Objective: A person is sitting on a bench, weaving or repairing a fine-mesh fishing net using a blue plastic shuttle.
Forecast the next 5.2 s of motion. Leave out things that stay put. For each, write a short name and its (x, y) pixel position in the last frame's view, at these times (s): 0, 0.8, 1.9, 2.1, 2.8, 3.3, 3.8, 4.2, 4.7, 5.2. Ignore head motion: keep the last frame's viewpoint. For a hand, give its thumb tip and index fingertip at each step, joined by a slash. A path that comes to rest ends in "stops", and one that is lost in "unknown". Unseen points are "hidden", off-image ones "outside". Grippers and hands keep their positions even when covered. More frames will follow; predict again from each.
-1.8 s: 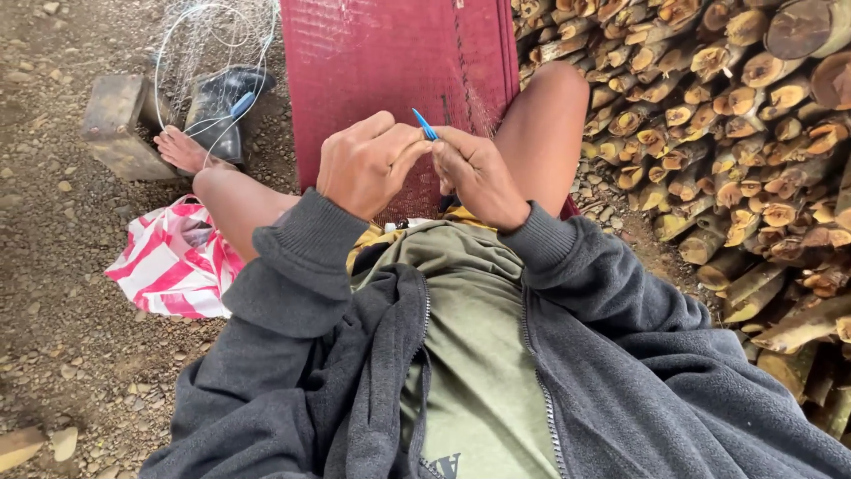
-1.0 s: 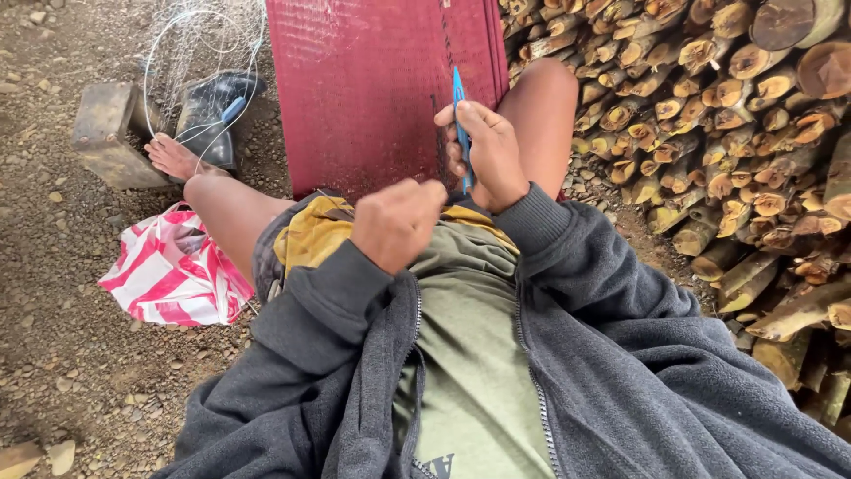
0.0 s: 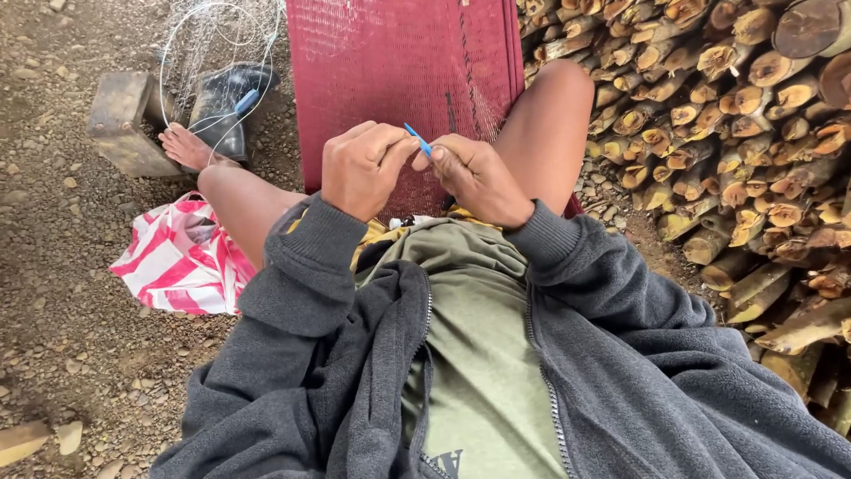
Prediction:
blue plastic netting shuttle: (427, 149) (476, 135) (429, 148) (432, 140) (483, 131) (432, 135) (459, 123) (483, 131) (439, 138) (428, 147)
thin fishing line: hidden hidden hidden hidden hidden hidden (425, 134) (420, 132) (413, 130) (407, 128)
left hand: (417, 136)/(413, 145) (459, 200)/(464, 198) (410, 125)/(404, 136) (403, 124)/(399, 136) (458, 193)/(461, 193) (421, 117)/(414, 125) (410, 138)/(411, 146) (470, 211)/(470, 207) (438, 154)/(429, 157) (399, 120)/(399, 133)
right hand: (432, 146)/(424, 172) (471, 106)/(460, 121) (438, 151)/(420, 157) (432, 147)/(425, 160) (486, 99)/(456, 107) (440, 134)/(424, 161) (461, 113)/(436, 129) (480, 103)/(472, 118) (440, 141)/(426, 154) (436, 152)/(419, 166)

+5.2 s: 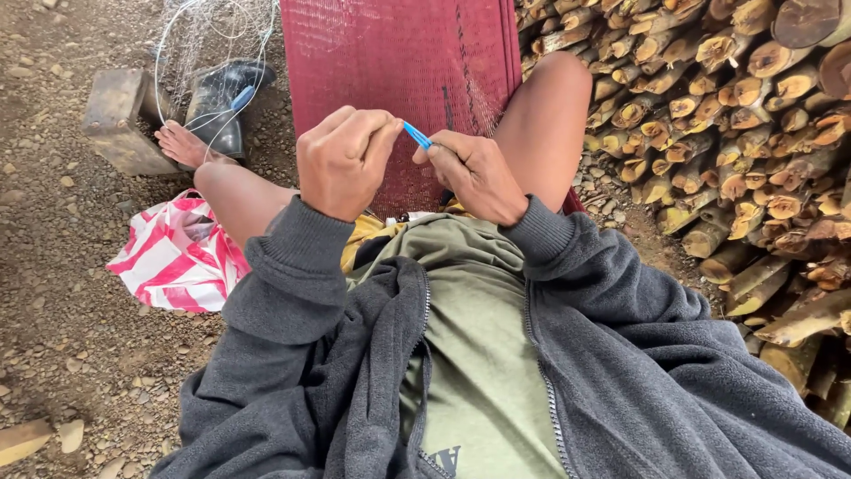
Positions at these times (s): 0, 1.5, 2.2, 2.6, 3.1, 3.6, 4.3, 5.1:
blue plastic netting shuttle: (424, 142) (436, 135) (494, 117) (453, 110) (435, 130) (433, 141) (495, 107) (426, 137)
left hand: (395, 115)/(395, 128) (412, 121)/(414, 124) (469, 200)/(480, 192) (450, 161)/(454, 161) (430, 130)/(427, 140) (409, 122)/(412, 132) (473, 193)/(471, 199) (405, 110)/(398, 130)
right hand: (432, 148)/(416, 161) (440, 140)/(441, 155) (502, 87)/(488, 107) (455, 112)/(438, 91) (442, 122)/(439, 157) (439, 139)/(451, 178) (493, 88)/(495, 110) (431, 136)/(425, 162)

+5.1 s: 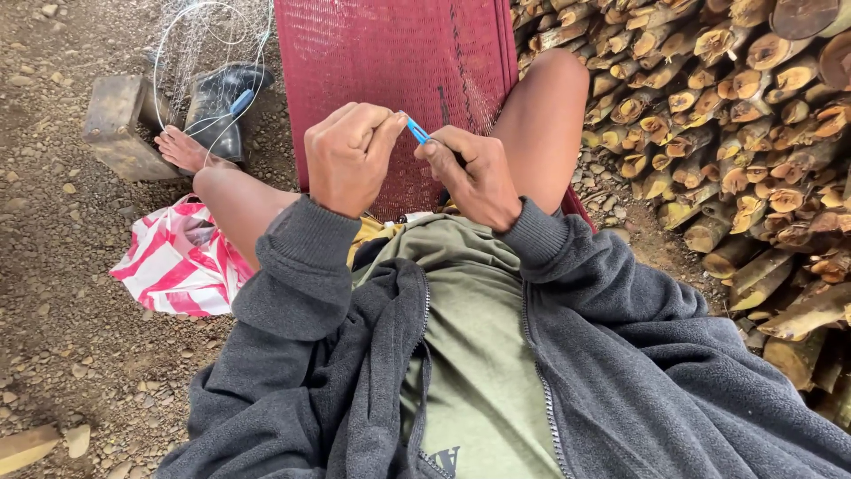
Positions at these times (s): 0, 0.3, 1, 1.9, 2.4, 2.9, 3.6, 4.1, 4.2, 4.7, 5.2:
blue plastic netting shuttle: (423, 138) (470, 119) (442, 127) (485, 121) (449, 122) (425, 139) (454, 130) (479, 127) (460, 136) (421, 143) (468, 123)
thin fishing line: hidden (433, 129) (435, 150) hidden hidden hidden hidden (460, 179) hidden hidden hidden
left hand: (401, 111)/(395, 132) (416, 140)/(413, 152) (419, 136)/(419, 140) (459, 197)/(456, 207) (445, 163)/(439, 170) (414, 122)/(407, 136) (422, 147)/(424, 154) (447, 177)/(452, 176) (439, 170)/(441, 167) (413, 125)/(407, 135) (444, 177)/(439, 190)
right hand: (428, 137)/(422, 163) (475, 101)/(451, 117) (444, 128)/(424, 130) (482, 94)/(472, 106) (449, 120)/(430, 119) (430, 142)/(415, 152) (448, 113)/(431, 127) (472, 100)/(450, 93) (456, 113)/(432, 116) (424, 136)/(429, 173) (466, 102)/(444, 119)

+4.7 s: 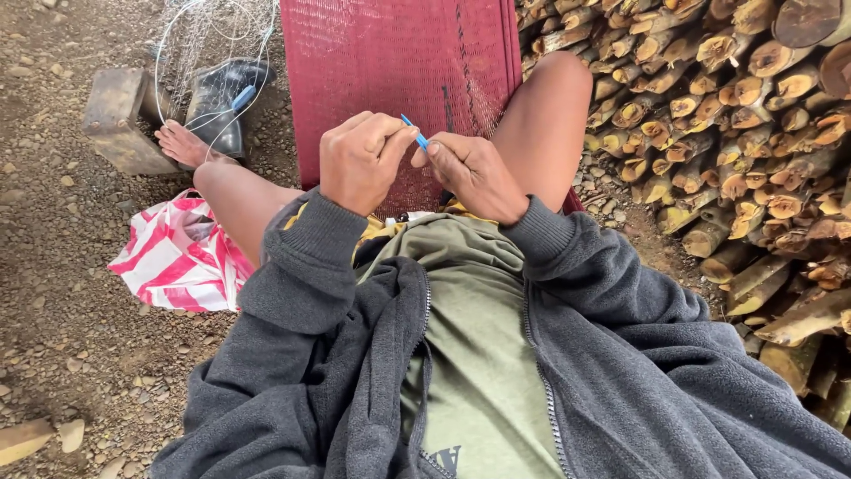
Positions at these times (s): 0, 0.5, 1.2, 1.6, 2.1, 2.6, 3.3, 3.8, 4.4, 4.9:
blue plastic netting shuttle: (423, 142) (470, 123) (496, 112) (493, 115) (486, 113) (425, 145) (477, 122) (458, 137) (422, 148) (486, 125)
left hand: (416, 125)/(409, 134) (445, 177)/(440, 190) (449, 187)/(455, 183) (458, 196)/(463, 199) (462, 202)/(467, 204) (409, 128)/(405, 138) (461, 197)/(460, 206) (436, 165)/(438, 163) (407, 126)/(403, 134) (467, 204)/(465, 202)
right hand: (427, 136)/(430, 172) (468, 102)/(446, 119) (508, 79)/(489, 94) (506, 84)/(481, 76) (482, 99)/(467, 98) (431, 145)/(419, 162) (482, 96)/(461, 112) (454, 115)/(434, 113) (429, 147)/(421, 172) (484, 99)/(475, 110)

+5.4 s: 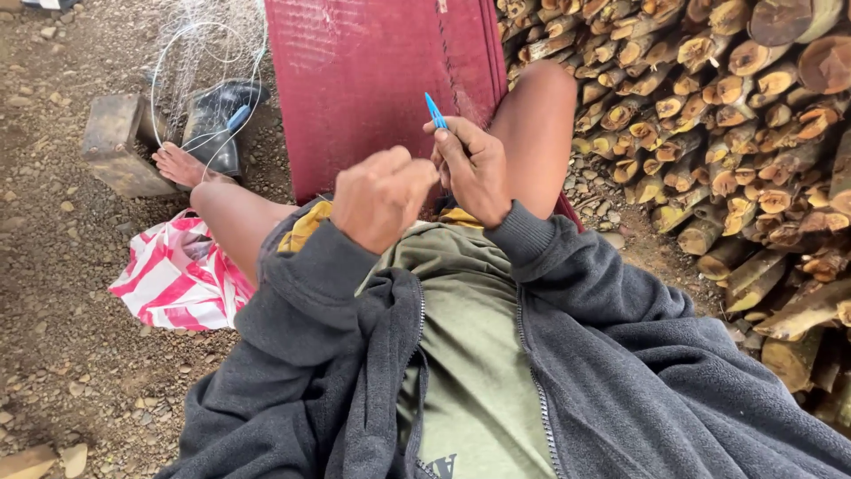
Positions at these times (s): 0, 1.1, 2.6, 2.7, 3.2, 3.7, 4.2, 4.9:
blue plastic netting shuttle: (441, 130) (470, 134) (476, 129) (480, 129) (422, 143) (429, 140) (469, 134) (415, 150)
left hand: (428, 171)/(421, 186) (462, 208)/(454, 219) (462, 219)/(461, 214) (463, 221)/(464, 216) (411, 135)/(405, 145) (396, 143)/(394, 155) (457, 202)/(458, 201) (404, 133)/(395, 147)
right hand: (441, 130)/(425, 128) (476, 108)/(455, 120) (476, 105)/(473, 117) (480, 106)/(483, 117) (434, 144)/(416, 153) (432, 132)/(419, 149) (472, 111)/(449, 116) (424, 148)/(416, 174)

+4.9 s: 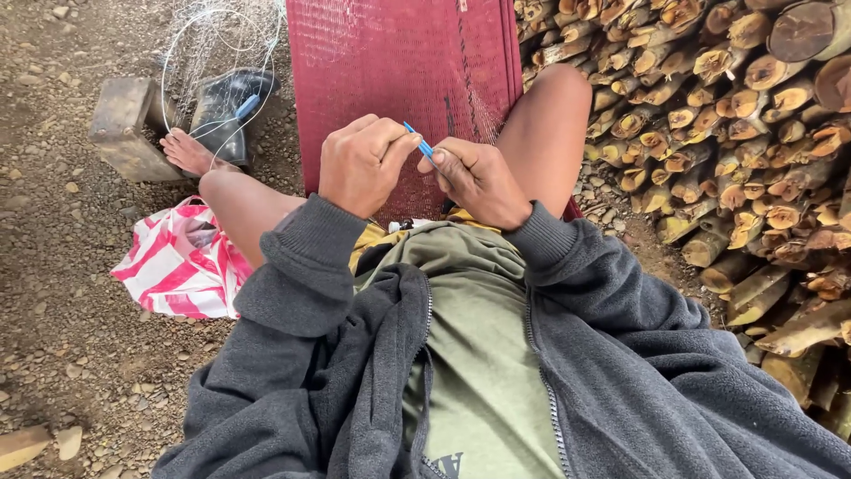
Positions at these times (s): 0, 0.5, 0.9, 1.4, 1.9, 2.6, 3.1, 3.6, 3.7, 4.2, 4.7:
blue plastic netting shuttle: (427, 150) (471, 132) (482, 115) (429, 147) (428, 154) (482, 131) (430, 149) (464, 135) (477, 129) (467, 142) (429, 151)
thin fishing line: hidden hidden hidden hidden hidden hidden hidden (438, 143) (440, 149) (451, 177) hidden
left hand: (417, 133)/(407, 146) (450, 194)/(447, 202) (464, 201)/(462, 203) (415, 128)/(410, 140) (407, 130)/(402, 143) (452, 188)/(457, 185) (418, 135)/(412, 141) (428, 157)/(427, 165) (458, 194)/(448, 207) (434, 168)/(437, 168) (411, 131)/(409, 138)
right hand: (436, 148)/(427, 174) (464, 110)/(458, 126) (477, 111)/(474, 126) (440, 148)/(424, 157) (426, 158)/(429, 172) (481, 104)/(459, 99) (434, 151)/(425, 171) (465, 120)/(442, 131) (480, 113)/(456, 123) (462, 124)/(447, 105) (438, 148)/(424, 170)

